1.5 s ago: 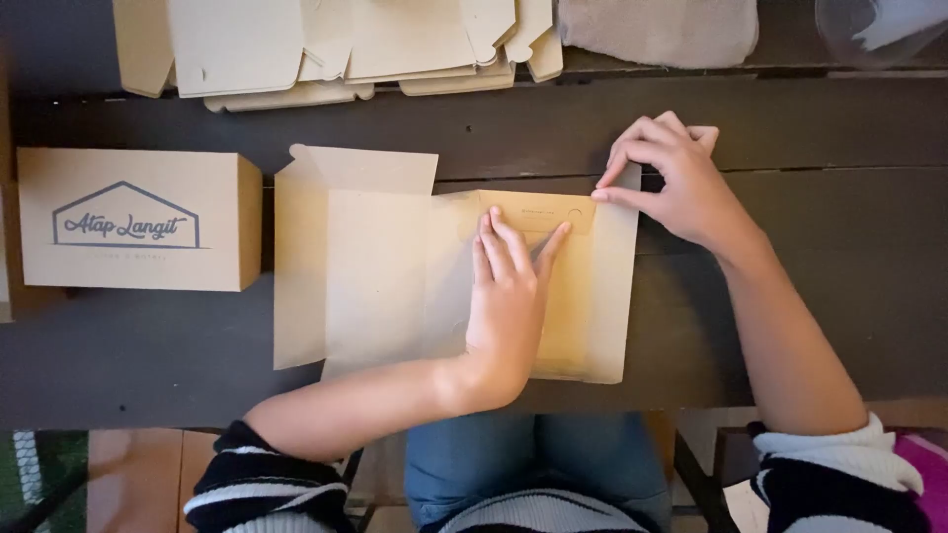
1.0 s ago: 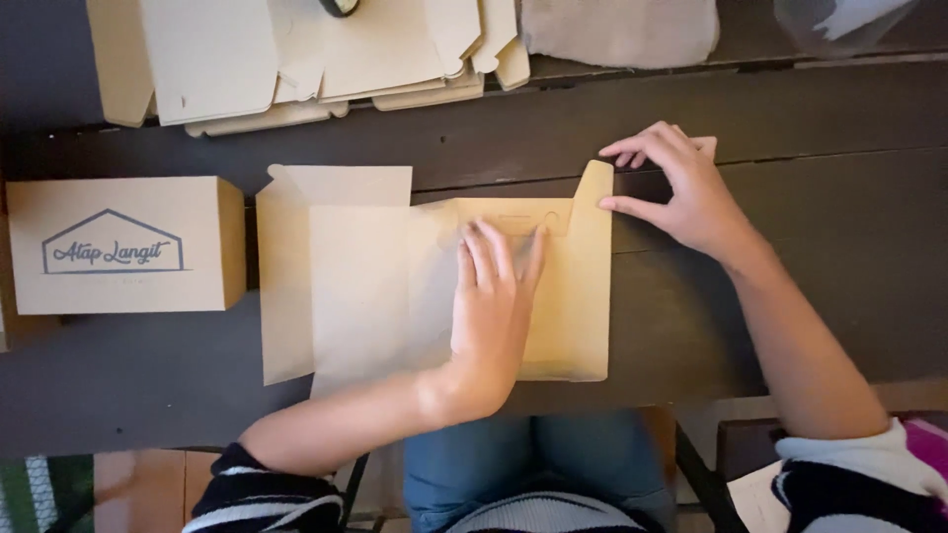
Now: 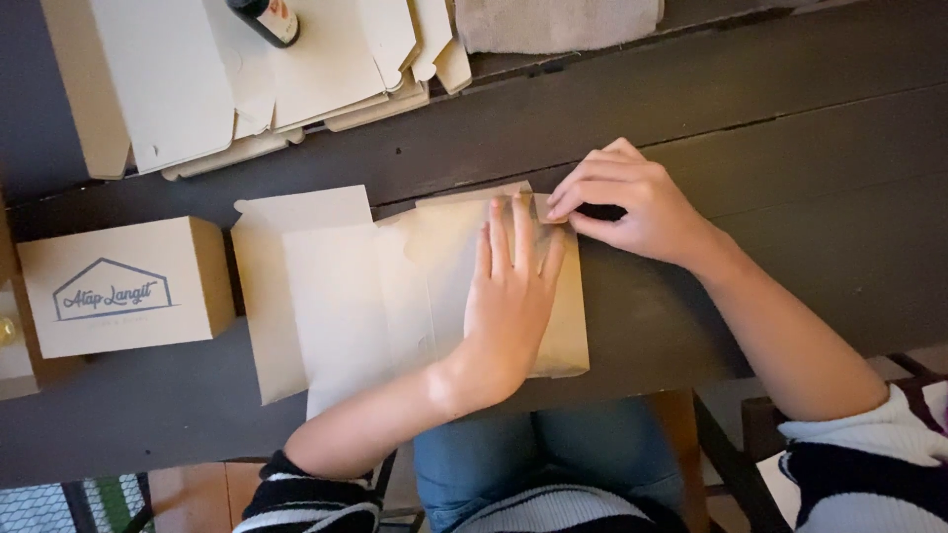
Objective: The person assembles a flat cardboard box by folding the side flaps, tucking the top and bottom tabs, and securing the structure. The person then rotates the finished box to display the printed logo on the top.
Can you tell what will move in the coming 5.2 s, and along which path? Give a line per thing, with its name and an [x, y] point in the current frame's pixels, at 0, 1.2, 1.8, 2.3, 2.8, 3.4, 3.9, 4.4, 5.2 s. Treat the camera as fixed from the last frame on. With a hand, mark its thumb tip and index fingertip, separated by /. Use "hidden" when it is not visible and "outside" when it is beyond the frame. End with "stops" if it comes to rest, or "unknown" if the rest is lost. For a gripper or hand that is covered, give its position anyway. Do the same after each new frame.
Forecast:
brown cardboard box blank: [415, 296] [414, 299] [416, 297] [415, 298] [414, 298] [407, 307] [426, 296] [438, 338] [458, 339]
left hand: [541, 279]/[553, 232] [520, 286]/[540, 222] [522, 280]/[539, 221] [522, 277]/[539, 219] [519, 278]/[538, 219] [529, 329]/[525, 239] [525, 392]/[517, 393] [527, 423]/[521, 417] [401, 454]/[401, 449]
right hand: [557, 214]/[554, 222] [555, 196]/[560, 191] [542, 195]/[552, 188] [571, 199]/[581, 193] [535, 201]/[547, 193] [564, 249]/[558, 199] [592, 170]/[597, 147] [635, 191]/[590, 117] [559, 209]/[579, 209]

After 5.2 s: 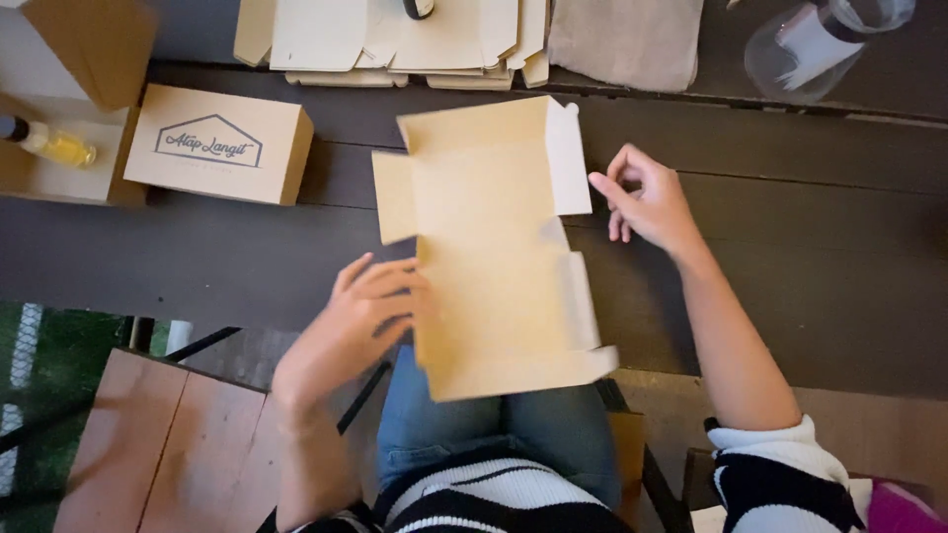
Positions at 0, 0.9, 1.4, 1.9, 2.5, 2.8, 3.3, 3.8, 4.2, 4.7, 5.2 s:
brown cardboard box blank: [492, 244] [520, 191] [424, 117] [482, 147] [482, 84] [584, 82] [574, 264] [535, 222] [562, 146] [543, 151] [543, 144]
left hand: [415, 324]/[416, 321] [548, 332]/[540, 289] [522, 182]/[500, 148] [542, 147]/[565, 124] [336, 29]/[367, 9] [276, 54]/outside [554, 49]/[545, 63] [553, 45]/[558, 37] [558, 51]/[523, 40] [553, 91]/[550, 99] [548, 71]/[536, 89]
right hand: [593, 179]/[607, 187] [640, 91]/[670, 77] [630, 344]/[574, 155] [656, 84]/[669, 63] [691, 96]/[673, 80] [852, 52]/[894, 62] [581, 60]/[604, 51] [547, 132]/[593, 92] [652, 62]/[654, 73] [626, 35]/[630, 72] [588, 29]/[600, 45]

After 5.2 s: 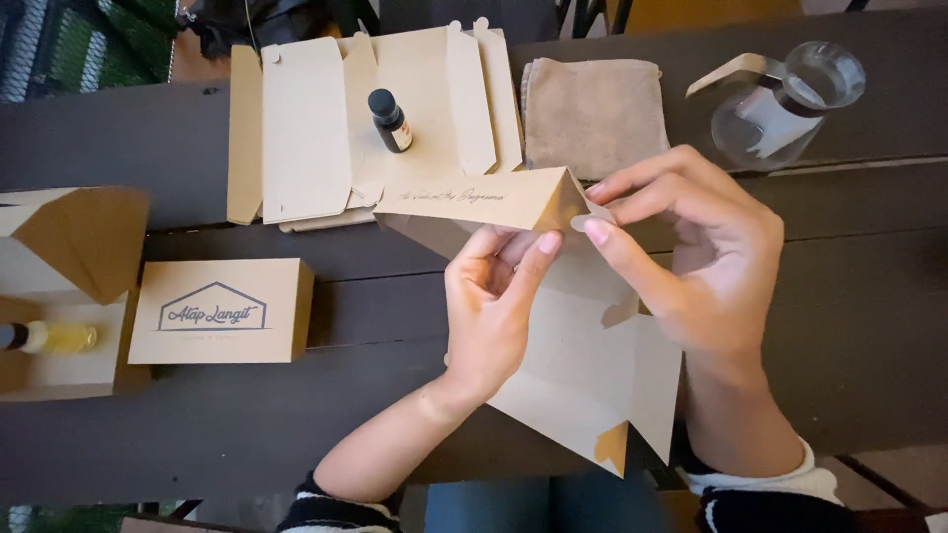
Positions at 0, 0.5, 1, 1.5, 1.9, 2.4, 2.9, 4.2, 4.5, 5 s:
brown cardboard box blank: [563, 318] [561, 311] [552, 311] [543, 312] [553, 319] [552, 321] [555, 282] [500, 328] [511, 330] [501, 330]
left hand: [551, 241]/[540, 253] [565, 245]/[562, 235] [556, 250]/[543, 238] [557, 249]/[544, 237] [559, 262]/[557, 226] [561, 272]/[576, 236] [493, 295]/[484, 262] [462, 230]/[486, 196] [439, 225]/[467, 194] [480, 210]/[477, 202]
right hand: [588, 217]/[604, 231] [581, 220]/[598, 225] [571, 222]/[588, 214] [574, 223]/[583, 225] [574, 218]/[588, 224] [572, 215]/[604, 226] [655, 109]/[683, 116] [544, 194]/[532, 196] [520, 197]/[524, 191] [515, 205]/[522, 217]

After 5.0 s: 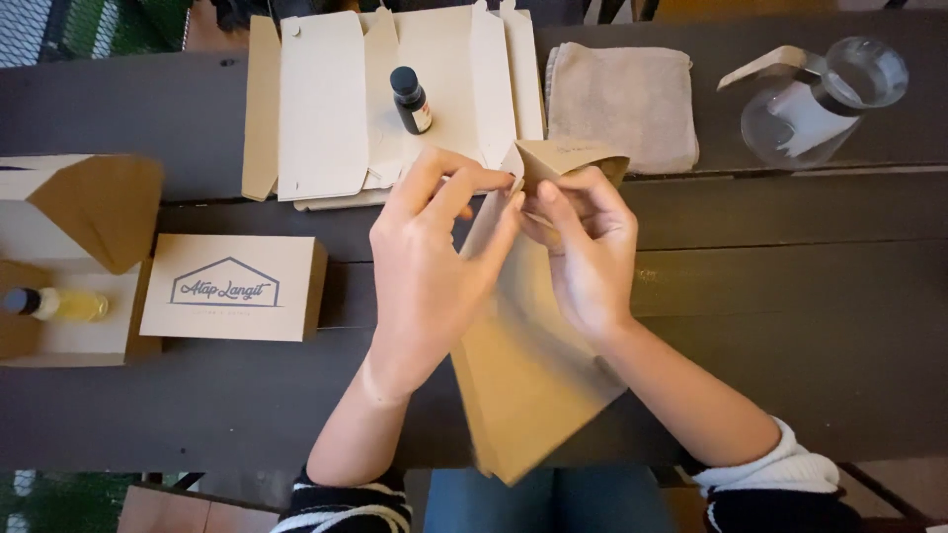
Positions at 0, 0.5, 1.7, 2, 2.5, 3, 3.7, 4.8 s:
brown cardboard box blank: [526, 318] [530, 311] [557, 288] [565, 289] [566, 282] [574, 289] [497, 200] outside
left hand: [513, 192]/[511, 183] [526, 198]/[520, 185] [509, 203]/[510, 191] [516, 212]/[513, 200] [547, 229]/[535, 198] [519, 209]/[524, 155] [311, 142]/[317, 82] [867, 229]/[828, 104]
right hand: [545, 190]/[551, 203] [544, 194]/[542, 199] [533, 216]/[538, 192] [535, 220]/[543, 206] [545, 206]/[553, 195] [537, 214]/[533, 221] [649, 160]/[677, 126] outside

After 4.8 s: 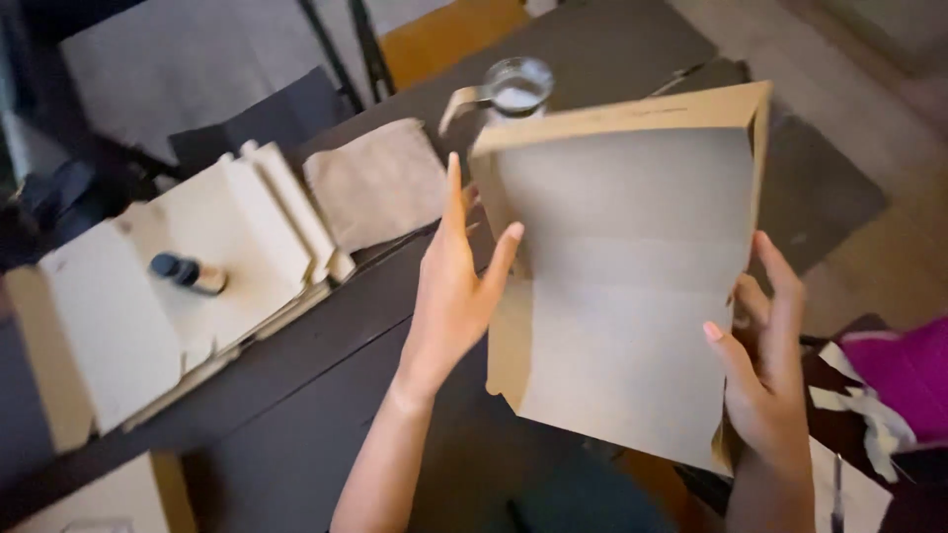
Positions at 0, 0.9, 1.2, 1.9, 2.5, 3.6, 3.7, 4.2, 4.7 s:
brown cardboard box blank: [622, 274] [643, 266] [636, 329] [521, 286] [476, 253] [592, 289] [611, 313] [631, 373] [624, 432]
left hand: [517, 231]/[445, 158] [705, 368]/[716, 363] [672, 366]/[652, 389] [549, 327]/[574, 333] [487, 275]/[481, 249] [610, 332]/[595, 262] [632, 358]/[600, 288] [659, 394]/[637, 321] [679, 442]/[639, 334]
right hand: [713, 322]/[759, 238] [720, 325]/[735, 289] [719, 308]/[668, 310] [585, 261]/[545, 281] [528, 214]/[498, 230] [665, 292]/[628, 287] [793, 360]/[667, 324] [769, 370]/[695, 356] [741, 418]/[672, 402]

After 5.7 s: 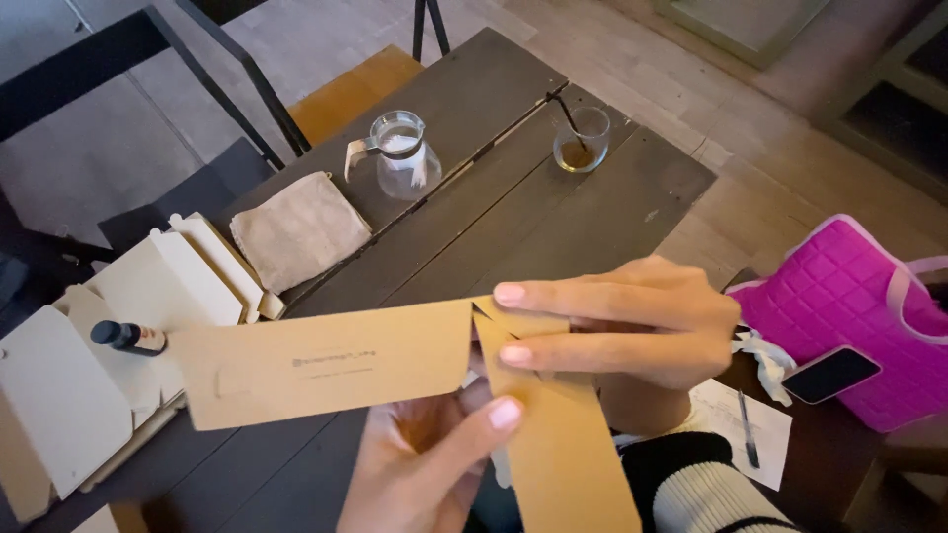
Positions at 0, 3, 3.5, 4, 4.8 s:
brown cardboard box blank: [467, 363] [273, 330] [273, 332] [271, 369] [295, 369]
right hand: [546, 356]/[511, 349] [293, 277]/[258, 318] [292, 281]/[263, 322] [282, 297]/[256, 329] [305, 326]/[294, 307]

